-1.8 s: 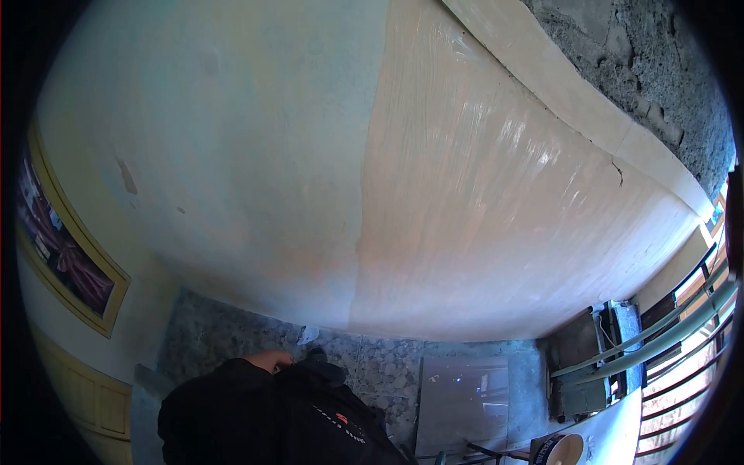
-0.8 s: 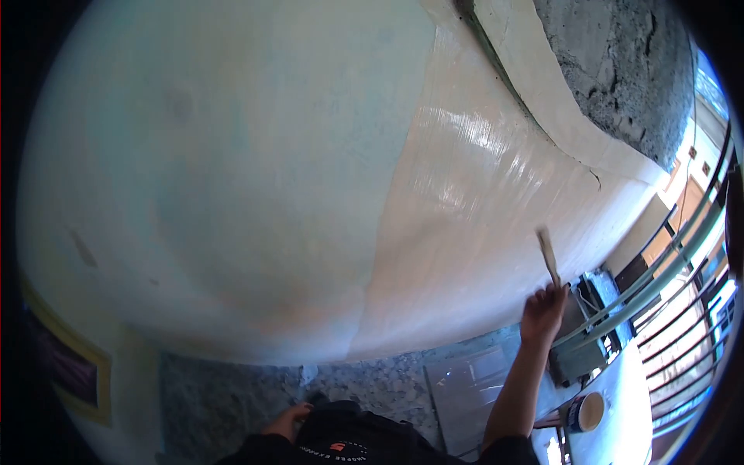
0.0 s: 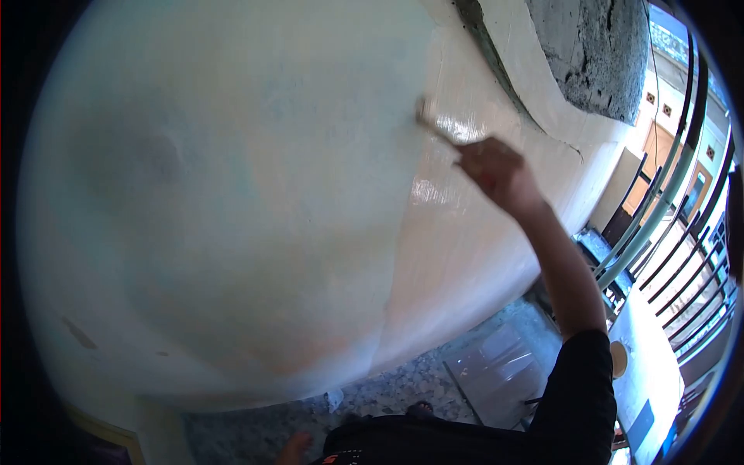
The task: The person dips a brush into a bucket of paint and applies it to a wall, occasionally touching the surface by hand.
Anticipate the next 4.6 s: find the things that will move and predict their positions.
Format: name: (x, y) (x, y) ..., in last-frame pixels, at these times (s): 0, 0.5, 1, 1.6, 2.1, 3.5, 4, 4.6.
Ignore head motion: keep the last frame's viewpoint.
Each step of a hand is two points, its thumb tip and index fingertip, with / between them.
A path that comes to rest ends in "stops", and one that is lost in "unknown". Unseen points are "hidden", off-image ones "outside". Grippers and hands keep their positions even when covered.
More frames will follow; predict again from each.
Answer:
wooden paintbrush with red tip: (451, 142) (451, 138) (428, 195) (442, 130) (396, 290) (397, 310) (409, 236) (400, 276)
left hand: (311, 432)/(311, 429) (347, 426)/(345, 419) (348, 431)/(346, 426) (345, 432)/(346, 428) (340, 435)/(339, 430) (332, 402)/(331, 399) (290, 315)/(274, 297) (290, 319)/(267, 293)
right hand: (462, 166)/(465, 158) (459, 154)/(460, 146) (442, 218)/(442, 216) (451, 155)/(454, 149) (406, 304)/(406, 300) (410, 310)/(410, 311) (412, 248)/(414, 242) (401, 277)/(403, 276)

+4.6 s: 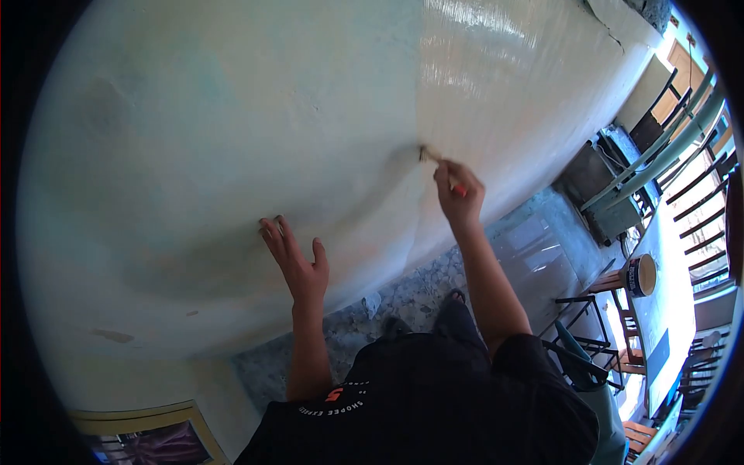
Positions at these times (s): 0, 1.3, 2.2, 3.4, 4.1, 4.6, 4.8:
wooden paintbrush with red tip: (442, 166) (416, 210) (426, 206) (435, 195) (441, 176) outside outside
right hand: (443, 168)/(445, 166) (420, 221)/(422, 216) (428, 213)/(429, 210) (438, 199)/(439, 198) (458, 191)/(450, 181) outside (524, 2)/outside

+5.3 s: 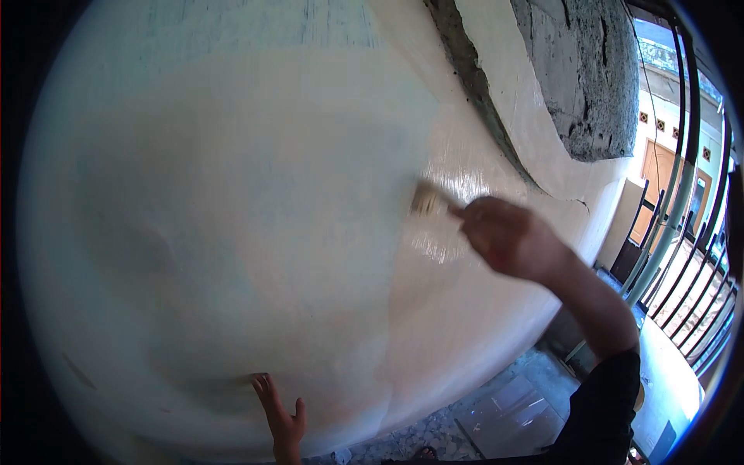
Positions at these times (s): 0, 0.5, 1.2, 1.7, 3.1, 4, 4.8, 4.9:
wooden paintbrush with red tip: (451, 205) (444, 213) (494, 165) (489, 145) (392, 378) (396, 408) (391, 421) (396, 411)
left hand: (300, 402)/(266, 376) (300, 402)/(265, 376) (300, 402)/(267, 375) (299, 403)/(267, 376) (292, 402)/(267, 375) (262, 366)/(257, 353) (268, 364)/(262, 352) (268, 364)/(262, 353)
right hand: (471, 235)/(465, 226) (467, 232)/(464, 220) (507, 211)/(501, 198) (496, 187)/(494, 177) (403, 392)/(397, 383) (396, 415)/(397, 408) (394, 421)/(391, 420) (400, 412)/(396, 409)

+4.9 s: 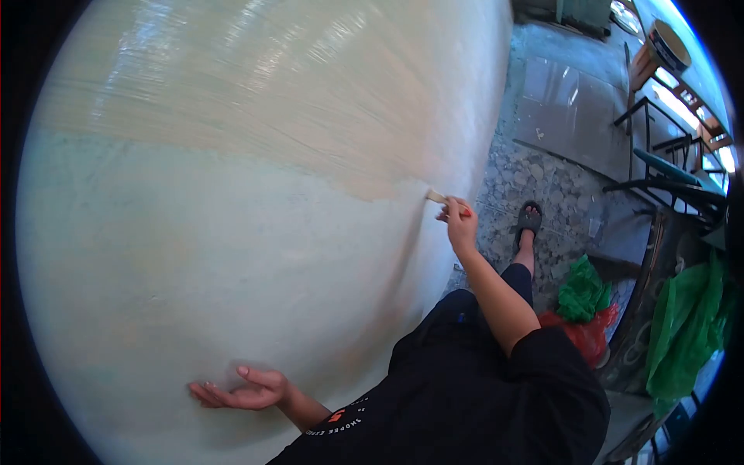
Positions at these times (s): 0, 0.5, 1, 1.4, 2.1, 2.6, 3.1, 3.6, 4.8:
wooden paintbrush with red tip: (448, 202) (416, 187) (450, 193) (410, 177) (424, 188) (434, 204) (390, 203) (431, 208) (427, 209)
left hand: (234, 370)/(205, 381) (231, 373)/(202, 383) (229, 374)/(198, 388) (230, 373)/(200, 389) (233, 376)/(201, 391) (236, 377)/(203, 392) (235, 380)/(204, 397) (240, 385)/(209, 405) (236, 387)/(209, 405)
right hand: (452, 200)/(446, 200) (440, 189)/(426, 187) (456, 190)/(450, 190) (445, 179)/(423, 175) (434, 184)/(424, 185) (443, 200)/(435, 201) (404, 197)/(391, 197) (440, 205)/(434, 205) (436, 203)/(431, 205)

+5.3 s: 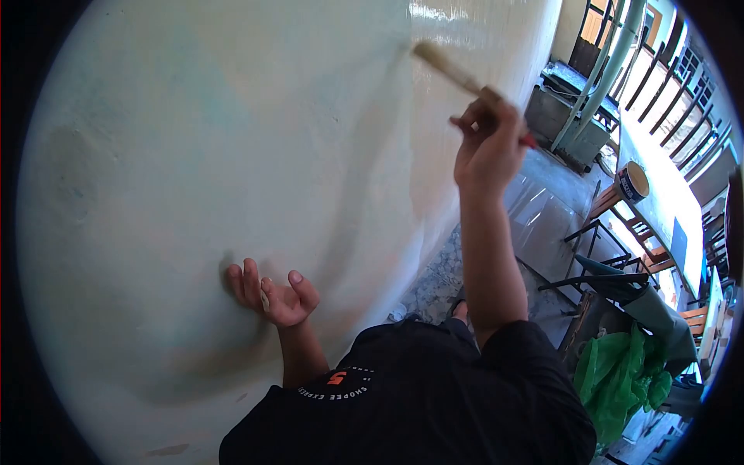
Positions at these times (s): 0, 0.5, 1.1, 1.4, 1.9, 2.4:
wooden paintbrush with red tip: (474, 88) (444, 211) (446, 126) (447, 234) (472, 88) (444, 243)
left hand: (287, 275)/(263, 276) (289, 278)/(266, 279) (287, 278)/(264, 278) (289, 277)/(265, 280) (290, 281)/(260, 287) (292, 261)/(268, 260)
right hand: (500, 107)/(482, 97) (454, 209)/(450, 212) (461, 135)/(451, 132) (451, 226)/(447, 231) (504, 99)/(483, 89) (451, 240)/(447, 241)

